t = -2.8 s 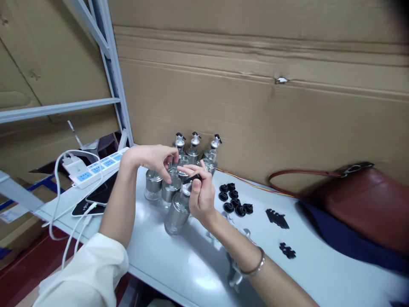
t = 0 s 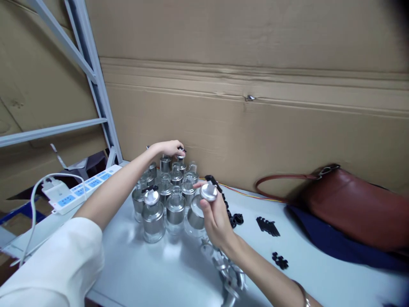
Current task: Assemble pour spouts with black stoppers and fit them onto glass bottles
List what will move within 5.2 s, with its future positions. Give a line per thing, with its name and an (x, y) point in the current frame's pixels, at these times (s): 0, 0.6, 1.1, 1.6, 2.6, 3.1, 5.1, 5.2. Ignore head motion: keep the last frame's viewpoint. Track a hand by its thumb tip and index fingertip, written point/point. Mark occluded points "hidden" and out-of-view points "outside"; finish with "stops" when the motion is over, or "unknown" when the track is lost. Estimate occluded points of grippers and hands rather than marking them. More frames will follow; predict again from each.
glass bottle with steel sleeve: (197, 215) (179, 253) (172, 247) (177, 229) (187, 207) (188, 207) (190, 216) (191, 219)
steel-sleeved bottle with spout: (180, 165) (157, 186) (122, 217) (134, 218) (141, 209) stops
steel-sleeved bottle with spout: hidden hidden (149, 168) (149, 168) (149, 168) hidden (143, 178) (143, 178)
silver pour spout: (208, 193) (190, 233) (182, 224) (183, 207) (190, 189) (190, 189) (193, 191) (195, 193)
black spout lever: (212, 182) (194, 222) (187, 216) (186, 199) (194, 183) stops
right hand: (202, 198)/(197, 188) (180, 247)/(175, 212) (176, 234)/(175, 202) (178, 216)/(178, 192) (158, 222)/(200, 181) (166, 215)/(191, 187) (207, 186)/(195, 182) (201, 189)/(199, 183)

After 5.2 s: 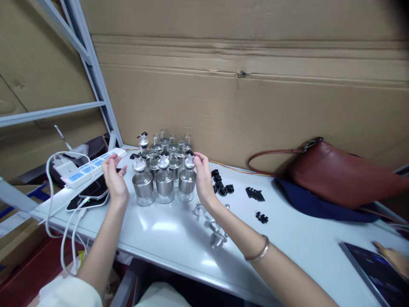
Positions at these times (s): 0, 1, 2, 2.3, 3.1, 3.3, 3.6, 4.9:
glass bottle with steel sleeve: (187, 183) (242, 296) outside (251, 304) (253, 304) (253, 303) (249, 282) (165, 204)
silver pour spout: (190, 162) (273, 285) outside (288, 306) outside outside (337, 294) (246, 264)
black ribbed stopper: hidden hidden hidden hidden outside outside (327, 304) (242, 275)
black spout lever: (190, 153) (283, 271) outside (308, 303) outside outside hidden (256, 257)
left hand: (112, 158)/(116, 156) outside/(248, 244) outside/(261, 298) outside/(260, 290) outside/(263, 266) outside/(264, 269) outside/(259, 268) (249, 295)/(239, 258)
right hand: (194, 156)/(193, 154) (240, 278)/(260, 262) outside/(276, 305) (310, 304)/(278, 301) outside outside/(300, 297) (371, 284)/(324, 269) (251, 257)/(244, 262)

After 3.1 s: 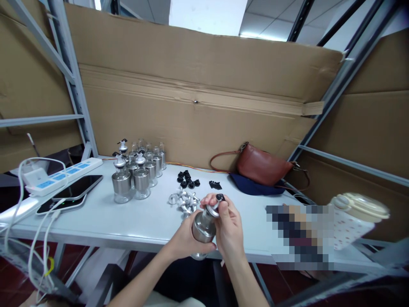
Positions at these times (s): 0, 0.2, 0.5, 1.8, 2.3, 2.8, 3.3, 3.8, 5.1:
glass bottle with steel sleeve: (203, 232) (203, 232) (205, 232) (144, 194) stops
silver pour spout: (213, 209) (216, 207) (231, 201) (203, 221) (197, 220) (198, 227) (198, 226) (199, 227) (198, 220)
black ribbed stopper: (210, 213) (213, 211) (229, 207) (201, 227) (193, 225) (194, 227) (194, 230) (195, 232) hidden
black spout lever: (220, 198) (224, 193) hidden (207, 210) (202, 210) (204, 220) (227, 213) (226, 186) (223, 187)
left hand: (216, 248)/(212, 216) (215, 250)/(213, 218) (218, 253)/(210, 219) (204, 237)/(199, 217) (208, 231)/(202, 226) (209, 233)/(204, 235) (208, 230)/(204, 236) (209, 231)/(203, 235) (203, 222)/(203, 226)
right hand: (222, 200)/(211, 209) (227, 196)/(215, 203) (239, 188)/(230, 194) (205, 212)/(203, 222) (202, 217)/(197, 202) (204, 223)/(195, 212) (234, 207)/(223, 212) (228, 185)/(227, 187) (223, 198)/(221, 201)

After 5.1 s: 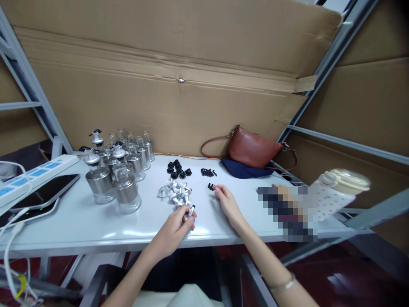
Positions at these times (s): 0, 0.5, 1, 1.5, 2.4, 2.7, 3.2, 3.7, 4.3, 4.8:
silver pour spout: (189, 214) (200, 217) (206, 219) (201, 218) (204, 221) (204, 222) (204, 222) (202, 214) (213, 212) (214, 220)
small black spout plug: (194, 206) (210, 210) (219, 217) (222, 200) (220, 198) stops
left hand: (195, 216)/(196, 219) (203, 214)/(203, 225) (212, 216)/(210, 226) (208, 213)/(204, 219) (211, 217)/(206, 224) (212, 218)/(208, 225) (211, 218)/(208, 226) (208, 219)/(199, 209) (210, 213)/(209, 207) (191, 196)/(191, 215)
right hand: (215, 187)/(213, 190) (207, 208)/(201, 213) (211, 209)/(213, 222) (222, 198)/(219, 196) (221, 202)/(216, 199) (219, 203)/(214, 193) (218, 203)/(215, 193) (207, 213)/(209, 220) (215, 205)/(222, 222) (223, 224)/(220, 225)

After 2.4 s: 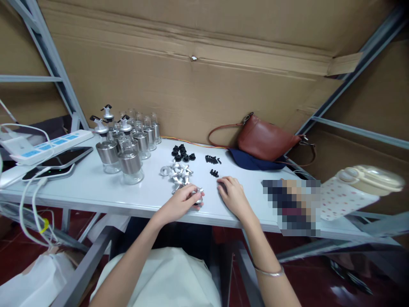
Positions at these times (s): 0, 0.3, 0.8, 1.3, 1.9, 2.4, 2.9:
silver pour spout: (198, 196) (198, 197) (199, 197) (198, 191) (208, 189) (207, 193) (206, 180)
left hand: (205, 192)/(201, 200) (206, 193)/(202, 201) (206, 194)/(202, 202) (203, 195)/(196, 186) (205, 189)/(205, 185) (188, 169)/(186, 189) (172, 155)/(169, 153)
right hand: (220, 186)/(216, 183) (218, 186)/(215, 176) (217, 186)/(215, 177) (203, 190)/(204, 197) (211, 181)/(216, 200) (215, 198)/(212, 199) (211, 187)/(205, 183)

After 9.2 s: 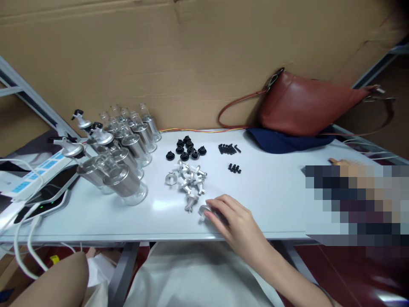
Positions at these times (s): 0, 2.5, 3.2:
silver pour spout: (205, 211) (210, 207) (196, 198)

